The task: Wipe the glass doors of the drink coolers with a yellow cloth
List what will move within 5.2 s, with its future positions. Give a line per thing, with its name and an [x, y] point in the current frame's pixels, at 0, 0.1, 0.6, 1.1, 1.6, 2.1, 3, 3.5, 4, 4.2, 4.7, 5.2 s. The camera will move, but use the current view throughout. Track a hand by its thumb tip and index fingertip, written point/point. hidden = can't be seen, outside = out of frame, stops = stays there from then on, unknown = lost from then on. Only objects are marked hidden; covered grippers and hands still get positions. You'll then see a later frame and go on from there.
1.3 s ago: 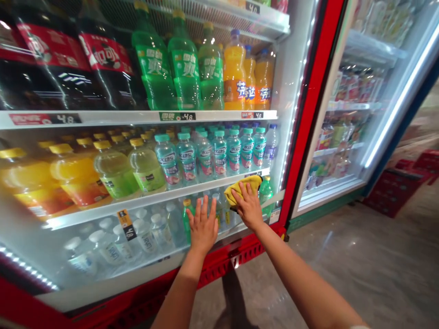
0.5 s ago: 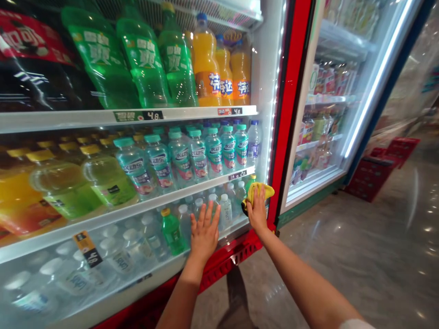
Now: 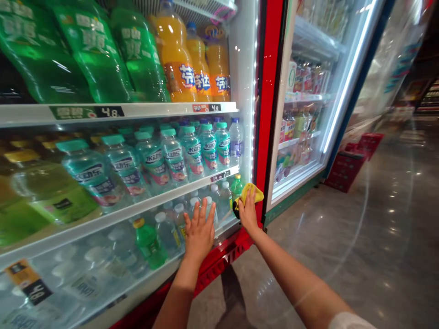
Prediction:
yellow cloth with black trim: [249, 196] [248, 193] [257, 183] [261, 171] [254, 171] [249, 176] [224, 188] [197, 196] [179, 201] [192, 196] [168, 212] [135, 231]
left hand: [211, 224]/[215, 205] [212, 223]/[216, 204] [215, 221]/[220, 202] [218, 215]/[223, 196] [217, 211]/[219, 191] [211, 211]/[212, 191] [181, 223]/[182, 203] [156, 235]/[146, 215] [121, 252]/[101, 233] [106, 260]/[79, 241] unknown
right hand: [240, 198]/[250, 184] [240, 197]/[249, 182] [250, 182]/[261, 172] [251, 171]/[263, 161] [244, 182]/[248, 164] [239, 187]/[243, 169] [217, 201]/[210, 188] [193, 215]/[178, 203] [176, 222]/[157, 210] [183, 215]/[168, 199] [159, 233]/[137, 225] [130, 255]/[96, 255]

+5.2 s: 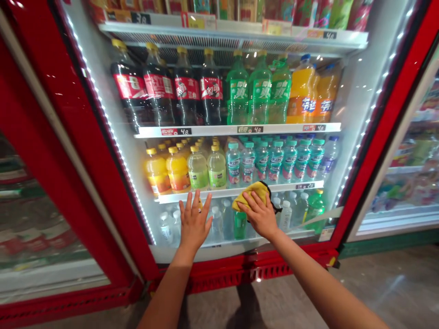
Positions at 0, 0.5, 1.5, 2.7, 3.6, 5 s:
yellow cloth with black trim: [252, 196] [241, 194] [222, 202] [178, 198] [158, 201] [120, 200]
left hand: [210, 214]/[211, 195] [199, 217]/[198, 198] [174, 227]/[180, 204] [135, 234]/[134, 208] [121, 241]/[121, 214] [93, 229]/[86, 204]
right hand: [247, 210]/[235, 201] [233, 208]/[224, 201] [218, 216]/[205, 207] [173, 217]/[160, 206] [156, 221]/[138, 213] [116, 218]/[99, 216]

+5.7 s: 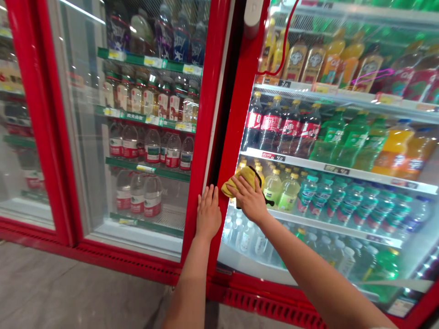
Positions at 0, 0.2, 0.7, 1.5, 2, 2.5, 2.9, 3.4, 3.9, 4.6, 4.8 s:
yellow cloth with black trim: [242, 183] [249, 201] [256, 203] [280, 189] [290, 195] [298, 195] [291, 196] [304, 199] [319, 200] [334, 202] [343, 210]
left hand: [215, 207]/[217, 187] [218, 206]/[219, 187] [226, 204]/[227, 185] [250, 205]/[252, 187] [254, 214]/[260, 192] [260, 208]/[272, 187] [264, 210]/[276, 189] [277, 211]/[290, 192] [287, 213]/[303, 195] stops
right hand: [238, 199]/[227, 188] [241, 211]/[232, 200] [247, 212]/[240, 201] [269, 203]/[263, 191] [279, 208]/[275, 195] [293, 206]/[285, 197] [287, 208]/[279, 196] [299, 213]/[291, 200] [314, 214]/[306, 200] [328, 216]/[319, 202] [330, 219]/[327, 202]

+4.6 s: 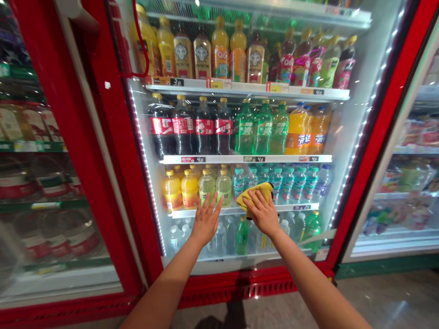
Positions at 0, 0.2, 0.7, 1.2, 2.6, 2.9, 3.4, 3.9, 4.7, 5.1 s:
yellow cloth with black trim: [255, 196] [263, 201] [278, 201] [268, 199] [279, 197] [307, 200] [313, 206] [322, 203] [341, 199] [345, 203]
left hand: [216, 219]/[222, 199] [217, 219]/[223, 199] [230, 215]/[237, 194] [235, 211]/[244, 195] [253, 215]/[266, 200] [257, 214]/[271, 200] [267, 214]/[282, 201] [283, 214]/[298, 200] [300, 211]/[317, 199] [304, 212]/[322, 200]
right hand: [252, 210]/[243, 200] [256, 212]/[250, 197] [268, 209]/[269, 193] [264, 212]/[257, 197] [278, 209]/[270, 195] [295, 207]/[299, 191] [302, 211]/[307, 196] [314, 207]/[317, 193] [337, 207]/[334, 192] [338, 208]/[346, 193]

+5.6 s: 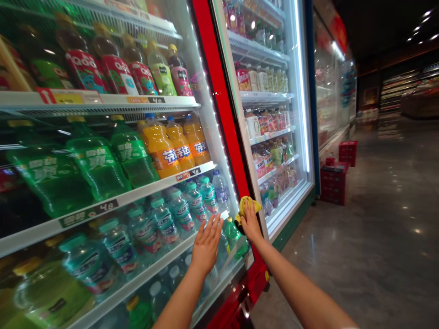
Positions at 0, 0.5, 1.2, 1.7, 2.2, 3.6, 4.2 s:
yellow cloth with black trim: [248, 207] [244, 190] [236, 189] [225, 187] [221, 197] [186, 218] [150, 247]
left hand: [214, 241]/[224, 219] [212, 233]/[220, 210] [195, 243]/[203, 218] [184, 251]/[189, 224] [157, 270]/[162, 239] outside/[101, 289] [172, 258]/[171, 233]
right hand: [244, 214]/[246, 197] [238, 197]/[239, 180] [233, 203]/[228, 184] [223, 201]/[214, 186] [216, 216]/[210, 195] [181, 244]/[167, 220] [179, 233]/[179, 214]

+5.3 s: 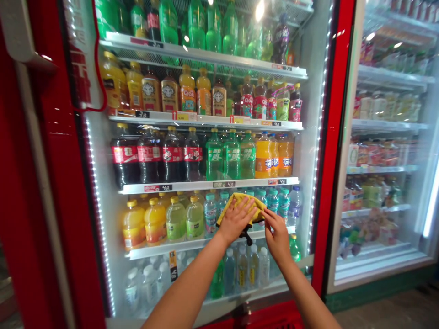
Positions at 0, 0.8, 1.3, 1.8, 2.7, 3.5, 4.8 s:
yellow cloth with black trim: [242, 210] [240, 214] [241, 218] [228, 216] [187, 219] [182, 229] [125, 241]
left hand: [246, 218]/[257, 209] [238, 234]/[243, 224] [245, 228]/[260, 218] [229, 225]/[246, 215] [191, 230]/[206, 214] [183, 238]/[199, 225] [137, 246]/[141, 224]
right hand: [267, 223]/[260, 212] [255, 230]/[240, 217] [274, 226]/[262, 215] [267, 223]/[257, 211] [242, 236]/[229, 216] [218, 236]/[203, 217] [177, 243]/[153, 230]

